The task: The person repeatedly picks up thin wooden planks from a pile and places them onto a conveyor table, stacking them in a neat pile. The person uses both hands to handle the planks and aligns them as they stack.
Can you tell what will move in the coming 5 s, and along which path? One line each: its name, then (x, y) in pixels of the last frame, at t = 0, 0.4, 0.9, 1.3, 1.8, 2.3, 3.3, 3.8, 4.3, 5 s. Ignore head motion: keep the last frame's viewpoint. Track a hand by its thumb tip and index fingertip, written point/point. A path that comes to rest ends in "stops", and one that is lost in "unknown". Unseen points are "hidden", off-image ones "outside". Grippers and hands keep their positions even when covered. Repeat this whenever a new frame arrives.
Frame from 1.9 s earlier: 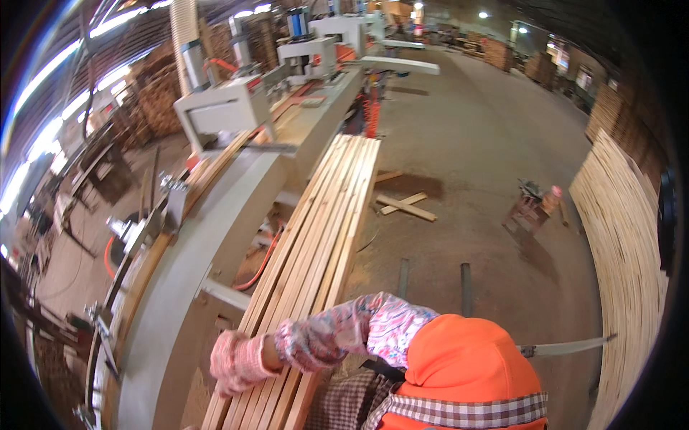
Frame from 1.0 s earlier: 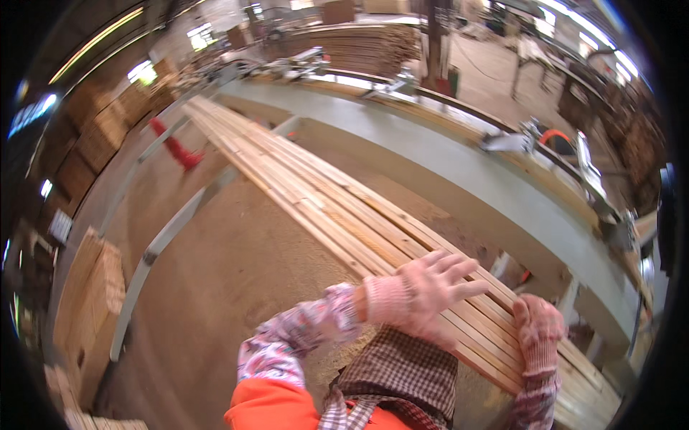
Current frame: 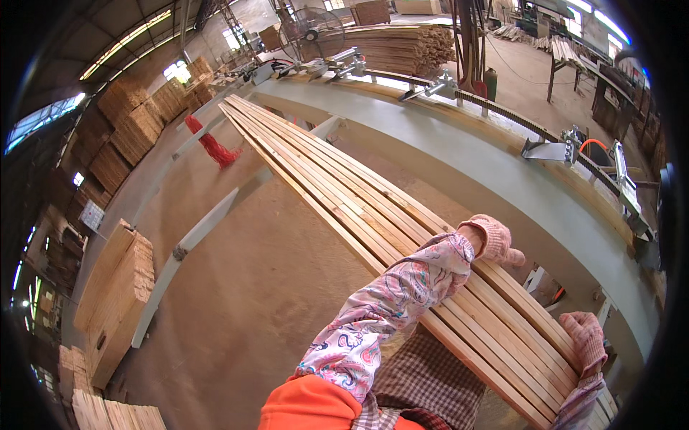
row of wooden planks: (431, 274) (448, 302) stops
thin wooden plank: (490, 134) (490, 134) (517, 221) (520, 225) (519, 268) (505, 281) (503, 288) (495, 287) (487, 282) (496, 283)
left hand: (522, 258)/(497, 250) (533, 251)/(537, 208) (533, 250)/(525, 213) (528, 240)/(519, 204) (500, 226)/(518, 227) (497, 237)/(479, 236) (487, 250)/(495, 249) (509, 267)/(496, 262) (522, 257)/(494, 257) (525, 242)/(513, 225)
right hand: (569, 316)/(568, 321) (565, 319)/(566, 309) (572, 310)/(587, 288) (567, 309)/(582, 286) (566, 305)/(580, 285) (556, 295)/(559, 300) (561, 305)/(556, 319) (559, 315)/(559, 333) (566, 308)/(564, 311) (562, 315)/(578, 293)

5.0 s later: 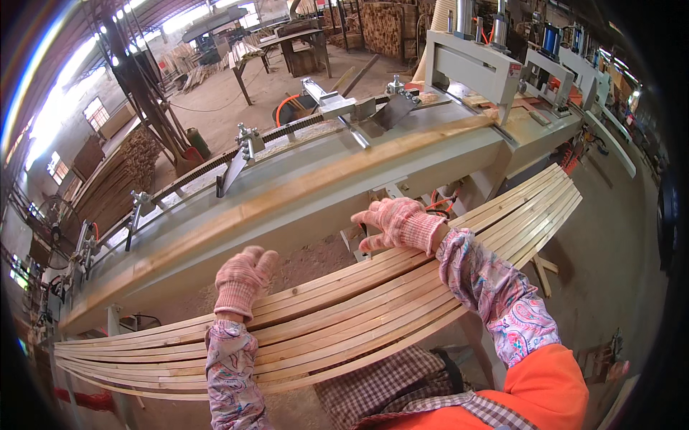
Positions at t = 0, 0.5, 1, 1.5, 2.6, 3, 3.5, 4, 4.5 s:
thin wooden plank: (269, 202) (283, 240) (289, 280) (303, 276) (308, 273) (305, 276) (306, 276) (297, 283) (267, 293)
left hand: (271, 255)/(256, 253) (267, 245)/(244, 238) (252, 270)/(254, 261) (275, 286)/(270, 290) (287, 267)/(278, 278) (285, 267)/(278, 271) (283, 272)/(285, 266) (283, 266)/(281, 284) (248, 280)/(239, 298)
right hand: (361, 249)/(357, 219) (355, 243)/(348, 205) (351, 240)/(357, 234) (344, 251)/(369, 248) (350, 243)/(363, 246) (351, 243)/(362, 244) (356, 238)/(374, 237) (352, 240)/(366, 242) (353, 255)/(379, 252)

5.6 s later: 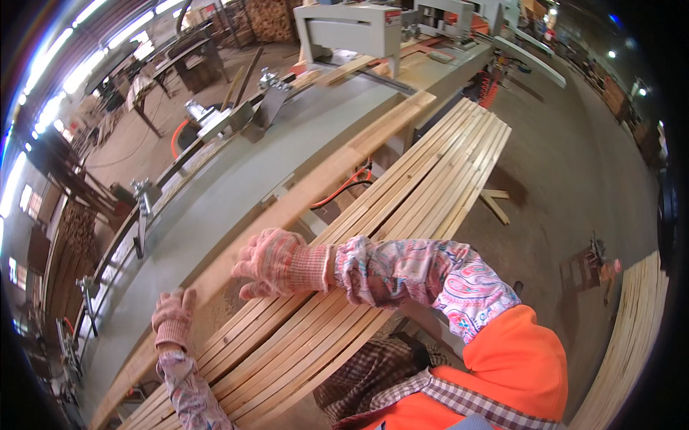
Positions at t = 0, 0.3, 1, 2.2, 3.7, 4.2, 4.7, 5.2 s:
thin wooden plank: (210, 282) (221, 301) (231, 307) (237, 292) hidden hidden hidden hidden
thin wooden plank: hidden hidden (167, 208) (167, 208) (195, 282) (212, 304) (222, 306) (225, 301)
left hand: (189, 305)/(190, 300) (197, 318)/(191, 318) (202, 325)/(200, 338) (210, 332)/(199, 304) (182, 307)/(166, 298) (179, 309)/(178, 328) (189, 323)/(188, 342) (192, 319)/(190, 338)
right hand: (248, 295)/(246, 272) (241, 301)/(233, 275) (244, 283)/(272, 273) (250, 282)/(272, 276) (252, 259)/(245, 229) (239, 256)/(241, 232) (242, 267)/(269, 253) (242, 253)/(273, 243)

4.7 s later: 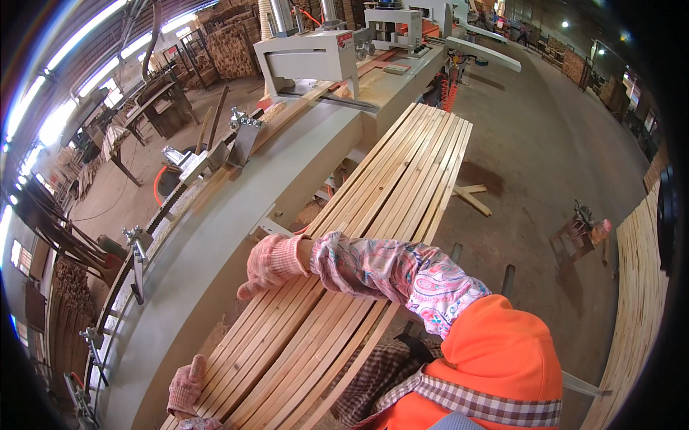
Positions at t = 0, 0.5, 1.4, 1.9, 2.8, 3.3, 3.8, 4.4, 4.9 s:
thin wooden plank: (230, 333) (233, 328) (236, 328) (207, 369) (199, 380) hidden hidden hidden hidden
thin wooden plank: hidden (155, 257) (155, 257) (155, 257) (155, 257) (187, 338) (197, 324) (223, 334) (226, 332)
left hand: (199, 357)/(200, 377) (201, 353)/(202, 373) (196, 360)/(195, 369) (195, 365)/(199, 373) (186, 352)/(194, 370) (195, 355)/(171, 348) (194, 352)/(169, 348) (185, 369)/(182, 370) (187, 373)/(187, 378)
right hand: (243, 295)/(266, 280) (241, 282)/(268, 270) (246, 280)/(268, 271) (270, 267)/(277, 260) (258, 231)/(273, 236) (258, 229)/(243, 224) (268, 208)/(254, 205) (246, 285)/(254, 269) (241, 304)/(262, 285)

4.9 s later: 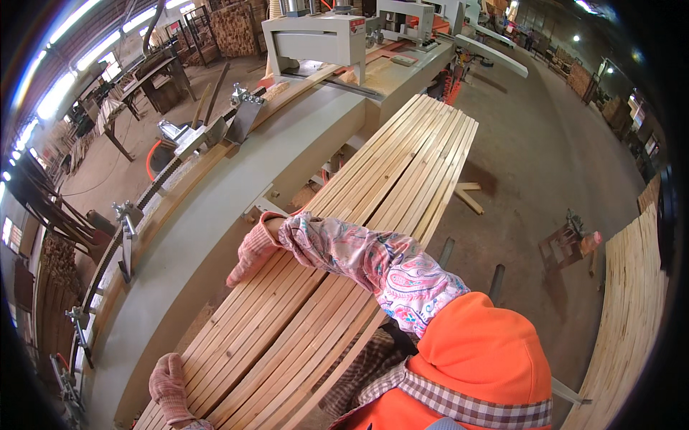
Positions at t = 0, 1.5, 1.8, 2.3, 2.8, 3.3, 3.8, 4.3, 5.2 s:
thin wooden plank: (215, 314) (213, 322) (201, 321) (200, 294) hidden hidden hidden hidden hidden
thin wooden plank: (151, 226) (151, 226) (151, 226) (151, 226) (198, 243) (224, 258) (229, 296) (213, 306) (211, 307)
left hand: (174, 355)/(174, 360) (184, 360)/(180, 350) (188, 339)/(183, 339) (181, 324)/(175, 323) (181, 325)/(160, 317) (183, 328)/(157, 318) (186, 340)/(187, 325) (173, 348)/(169, 346) (172, 346)/(174, 360)
right hand: (233, 285)/(254, 266) (263, 265)/(267, 258) (271, 235)/(272, 230) (247, 212)/(251, 213) (229, 214)/(217, 204) (238, 222)/(244, 219) (235, 255)/(261, 248) (232, 273)/(252, 255) (241, 269)/(247, 258)

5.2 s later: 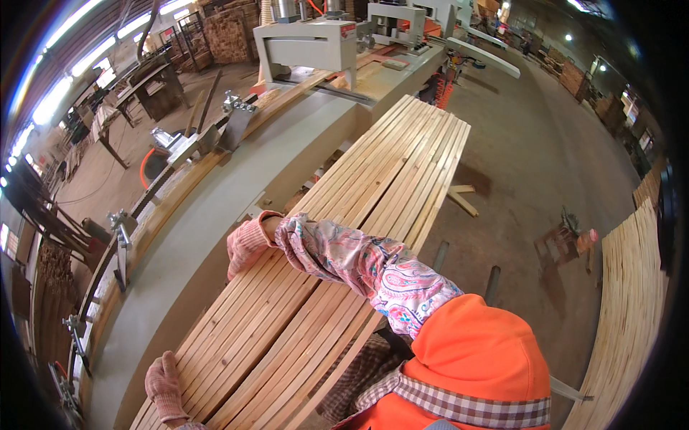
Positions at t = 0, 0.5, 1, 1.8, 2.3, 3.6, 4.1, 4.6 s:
thin wooden plank: (208, 314) (220, 320) (223, 312) (214, 317) hidden hidden hidden hidden
thin wooden plank: (145, 231) (145, 231) (145, 231) (145, 231) (192, 290) (203, 310) (206, 306) (206, 304)
left hand: (168, 353)/(171, 367) (174, 355)/(175, 364) (174, 346)/(170, 348) (173, 345)/(161, 340) (172, 341)/(167, 339) (167, 355)/(164, 354) stops
right hand: (235, 277)/(242, 265) (251, 270)/(257, 256) (259, 259)/(258, 255) (222, 257)/(212, 236) (227, 248)/(221, 227) (224, 276)/(240, 257) (231, 271)/(246, 252) (234, 270)/(247, 253)

